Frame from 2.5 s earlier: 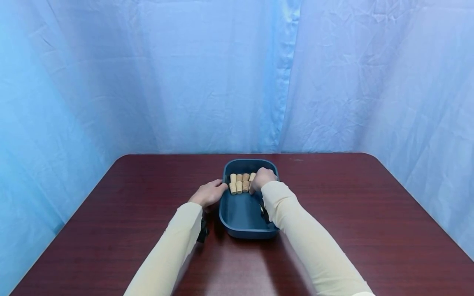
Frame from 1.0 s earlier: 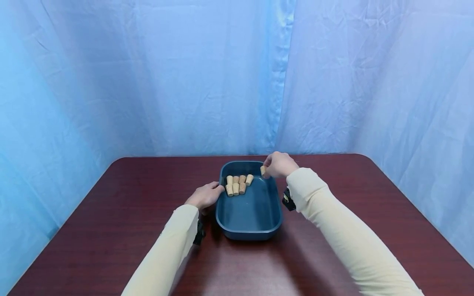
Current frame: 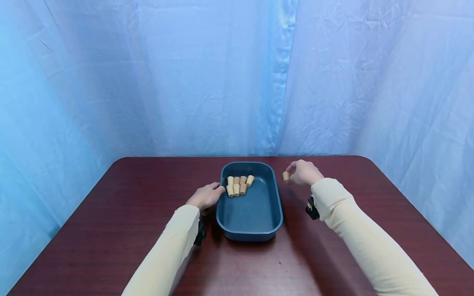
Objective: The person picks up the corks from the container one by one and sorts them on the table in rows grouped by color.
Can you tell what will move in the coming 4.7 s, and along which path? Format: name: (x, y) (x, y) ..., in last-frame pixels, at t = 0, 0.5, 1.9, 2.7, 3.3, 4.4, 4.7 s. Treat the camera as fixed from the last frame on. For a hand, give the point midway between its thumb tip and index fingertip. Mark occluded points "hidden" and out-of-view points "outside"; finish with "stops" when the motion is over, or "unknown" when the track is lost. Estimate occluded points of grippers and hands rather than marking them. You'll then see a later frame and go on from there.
brown cork: (286, 176) (289, 183) (289, 190) (295, 191) stops
right hand: (290, 177) (295, 184) (295, 190) (300, 192) (301, 185) (277, 169) (266, 169)

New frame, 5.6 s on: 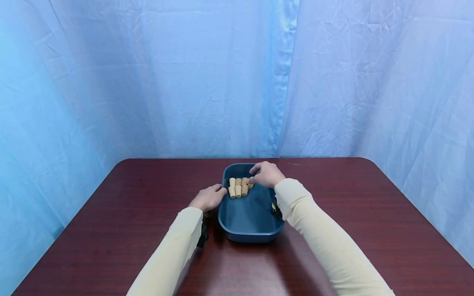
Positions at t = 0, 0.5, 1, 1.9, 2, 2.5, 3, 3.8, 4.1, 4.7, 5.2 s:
brown cork: (244, 191) (244, 191) (244, 191) (244, 191) (244, 191) (244, 187) (245, 179) (255, 171) (264, 171) (283, 173) (296, 177)
right hand: (253, 176) (250, 181) (248, 188) (249, 191) (249, 191) (248, 187) (249, 180) (259, 172) (267, 172) (288, 173) (300, 178)

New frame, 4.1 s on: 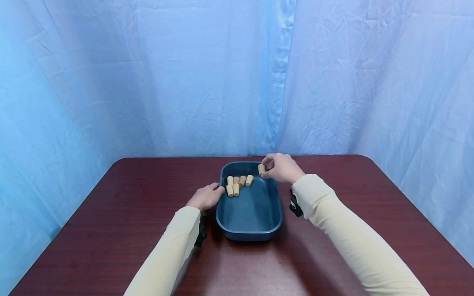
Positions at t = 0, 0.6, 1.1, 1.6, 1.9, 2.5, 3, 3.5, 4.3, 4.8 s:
brown cork: (261, 169) (281, 171) (294, 176) (302, 182) (303, 185) (308, 189) stops
right hand: (265, 170) (285, 171) (298, 177) (306, 184) (308, 187) (313, 190) (313, 191) (312, 191) (306, 181) (292, 175)

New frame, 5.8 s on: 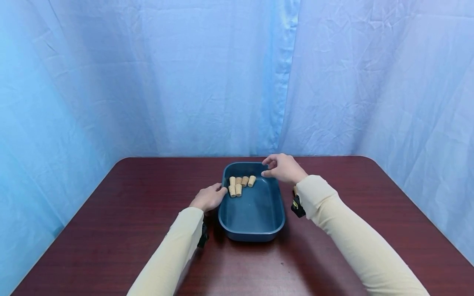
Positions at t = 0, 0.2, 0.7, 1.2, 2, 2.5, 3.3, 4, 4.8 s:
pale beige cork: (238, 190) (238, 190) (238, 190) (238, 190) (238, 190) (239, 190) (240, 184) (247, 175) (260, 174)
right hand: (266, 169) (262, 169) (252, 174) (247, 182) (242, 190) (242, 189) (243, 185) (250, 176) (263, 174)

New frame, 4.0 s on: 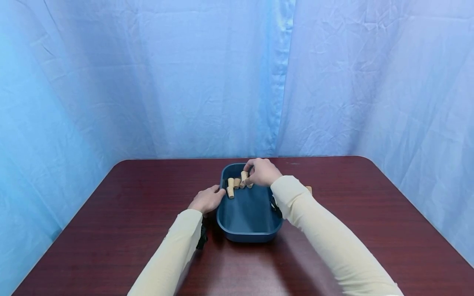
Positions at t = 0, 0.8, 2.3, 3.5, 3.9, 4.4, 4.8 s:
pale beige cork: (244, 176) (257, 174) (293, 195) (298, 209) stops
right hand: (248, 177) (261, 175) (296, 196) (302, 210) (301, 209) (298, 193) (287, 184)

